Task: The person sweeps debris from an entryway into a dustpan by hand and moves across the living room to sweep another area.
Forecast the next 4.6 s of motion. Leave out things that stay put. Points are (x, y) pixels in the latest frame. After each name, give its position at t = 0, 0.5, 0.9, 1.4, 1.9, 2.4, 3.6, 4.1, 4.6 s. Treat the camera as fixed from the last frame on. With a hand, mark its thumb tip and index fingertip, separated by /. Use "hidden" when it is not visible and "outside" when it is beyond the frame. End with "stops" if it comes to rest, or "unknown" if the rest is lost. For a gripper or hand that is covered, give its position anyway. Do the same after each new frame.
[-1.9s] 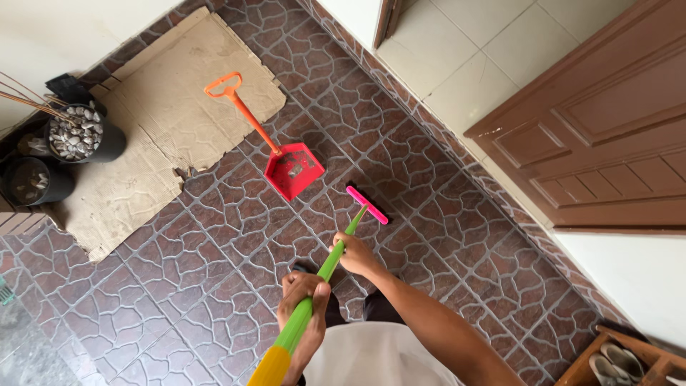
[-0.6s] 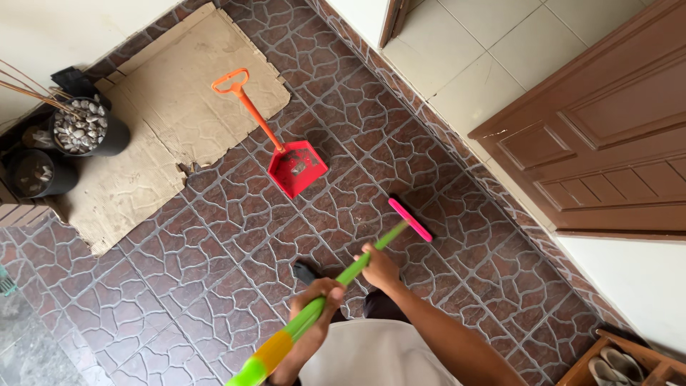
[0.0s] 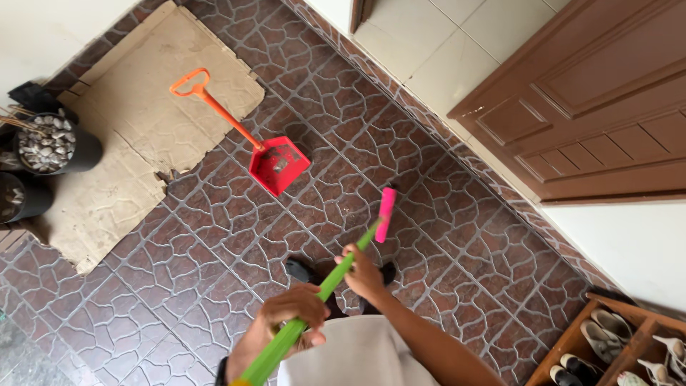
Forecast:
green-handled broom with pink head: (337, 274) (332, 273) (306, 268) (317, 268) (286, 288) (359, 338) (270, 225) (275, 202) (432, 221)
left hand: (328, 341)/(315, 328) (325, 289)/(323, 299) (289, 302)/(276, 319) (298, 287)/(293, 293) (253, 338)/(233, 349) (344, 364)/(338, 363) (229, 206)/(217, 206) (245, 195)/(235, 191) (206, 96)/(194, 80)
right hand: (336, 261)/(346, 257) (334, 261)/(340, 259) (316, 252)/(317, 247) (331, 261)/(332, 254) (307, 269)/(309, 262) (364, 327)/(370, 309) (288, 240)/(298, 236) (291, 204)/(296, 207) (391, 201)/(393, 207)

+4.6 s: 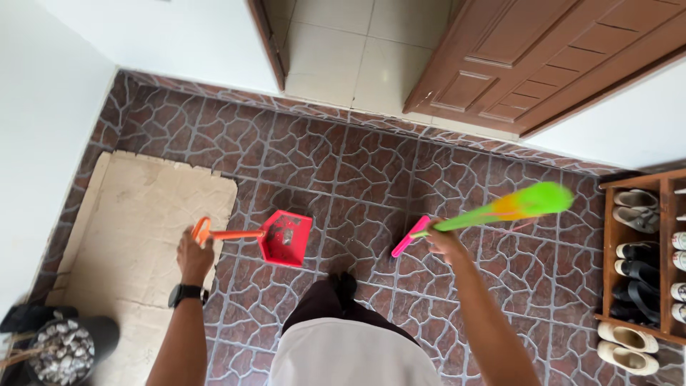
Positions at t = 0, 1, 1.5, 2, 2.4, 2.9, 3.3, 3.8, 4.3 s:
green-handled broom with pink head: (466, 220) (464, 278) (382, 301) (346, 316) (352, 314) (321, 292) (280, 240) (208, 203) (268, 270)
red dustpan with orange handle: (266, 235) (225, 171) (199, 137) (193, 145) stops
left hand: (212, 234)/(192, 226) (126, 129)/(126, 134) (105, 89)/(109, 96) (76, 75)/(73, 54) (66, 78)/(68, 57) (235, 215)/(256, 186) (242, 240)/(239, 232) (113, 189)/(107, 184) (219, 258)/(215, 253)
right hand: (421, 223)/(425, 226) (426, 263)/(429, 266) (353, 277)/(355, 281) (325, 283)/(328, 284) (329, 281)/(333, 282) (329, 263)/(326, 267) (293, 250)/(302, 242) (246, 214)/(254, 217) (291, 279)/(297, 269)

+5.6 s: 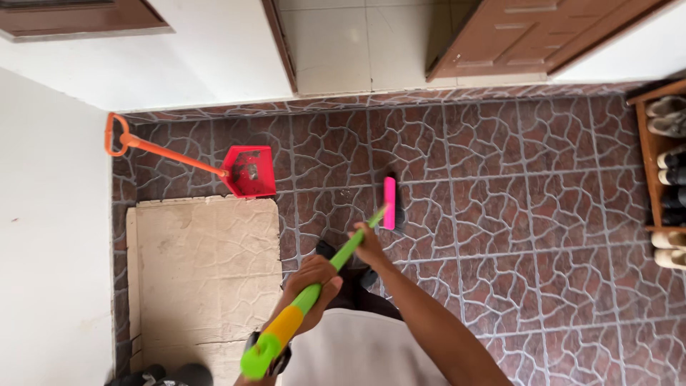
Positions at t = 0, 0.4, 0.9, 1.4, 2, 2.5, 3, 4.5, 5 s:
green-handled broom with pink head: (346, 252) (341, 268) (425, 322) (316, 254) (356, 331) (295, 269) (344, 316) (294, 243) (324, 236)
left hand: (341, 280)/(332, 285) (337, 325)/(326, 329) (419, 345)/(411, 341) (294, 300)/(275, 301) (325, 348)/(325, 333) (262, 335)/(241, 332) (306, 330)/(303, 322) (259, 284)/(241, 285) (275, 259)/(267, 260)
right hand: (347, 232)/(354, 223) (341, 245)/(349, 242) (418, 313)/(422, 300) (327, 239)/(331, 238) (362, 320)/(367, 310) (305, 255)/(307, 250) (357, 312)/(361, 303) (306, 228)/(309, 226) (349, 232)/(350, 223)

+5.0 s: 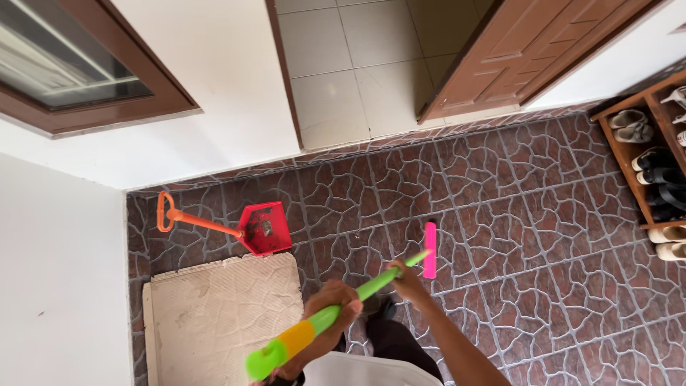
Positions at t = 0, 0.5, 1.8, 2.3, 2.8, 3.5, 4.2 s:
green-handled broom with pink head: (377, 283) (403, 279) (401, 244) (408, 218) (412, 197) (470, 168) (513, 161)
left hand: (361, 311)/(353, 313) (423, 309)/(413, 306) (440, 268)/(422, 270) (422, 227)/(411, 229) (448, 202)/(422, 205) (533, 157)/(518, 156) (547, 149)/(542, 150)
right hand: (387, 276)/(387, 268) (385, 264)/(392, 266) (382, 241)/(388, 239) (392, 216)/(398, 206) (394, 211)/(401, 211) (434, 185)/(436, 184) (483, 169)/(486, 163)

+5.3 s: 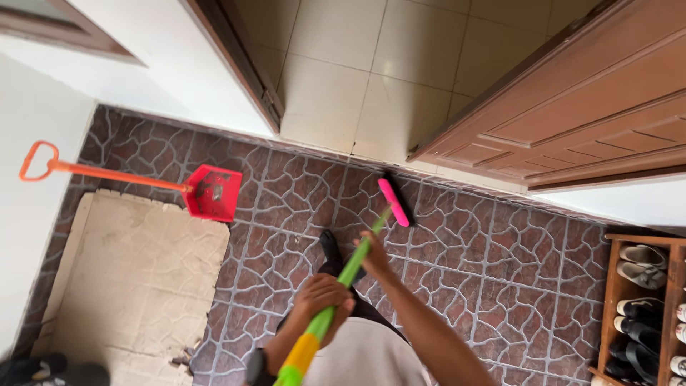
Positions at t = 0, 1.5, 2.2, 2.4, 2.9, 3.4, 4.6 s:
green-handled broom with pink head: (353, 265) (226, 284) (222, 282) (186, 310) (202, 285) (162, 309) (213, 308)
left hand: (354, 303)/(347, 305) (183, 342)/(166, 350) (185, 327)/(171, 338) (124, 361)/(106, 377) (167, 332)/(163, 341) (103, 372)/outside (163, 382)/outside
right hand: (353, 239)/(361, 230) (243, 261)/(255, 256) (237, 260)/(247, 252) (215, 286)/(229, 280) (221, 265)/(225, 251) (194, 278)/(201, 273) (242, 281)/(252, 278)

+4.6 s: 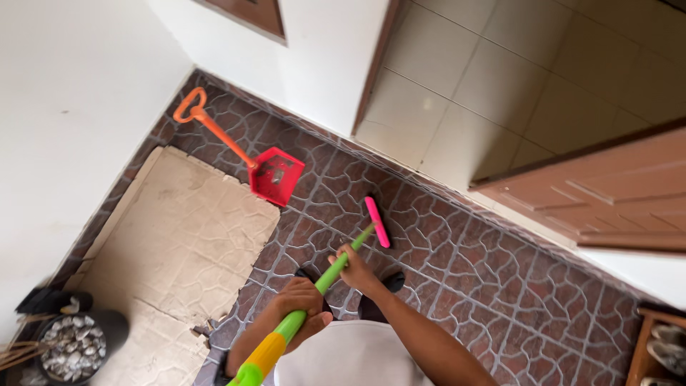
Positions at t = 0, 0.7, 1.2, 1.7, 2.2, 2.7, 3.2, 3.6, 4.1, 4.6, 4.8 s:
green-handled broom with pink head: (330, 274) (455, 299) (444, 263) (449, 162) (413, 132) (444, 121) (398, 113) (498, 88) outside outside outside
left hand: (333, 323)/(311, 324) (457, 305)/(451, 305) (504, 303)/(472, 296) (430, 193)/(429, 197) (388, 120)/(378, 132) (443, 118)/(440, 128) (409, 63)/(397, 77) (529, 46)/(516, 57) outside outside outside
right hand: (330, 260)/(340, 259) (441, 284)/(453, 284) (412, 255)/(420, 259) (448, 162)/(450, 147) (406, 145)/(408, 144) (443, 120)/(448, 112) (383, 140)/(398, 140) (493, 98)/(500, 99) (487, 22)/(493, 32) (533, 28)/(540, 34) outside/(527, 1)

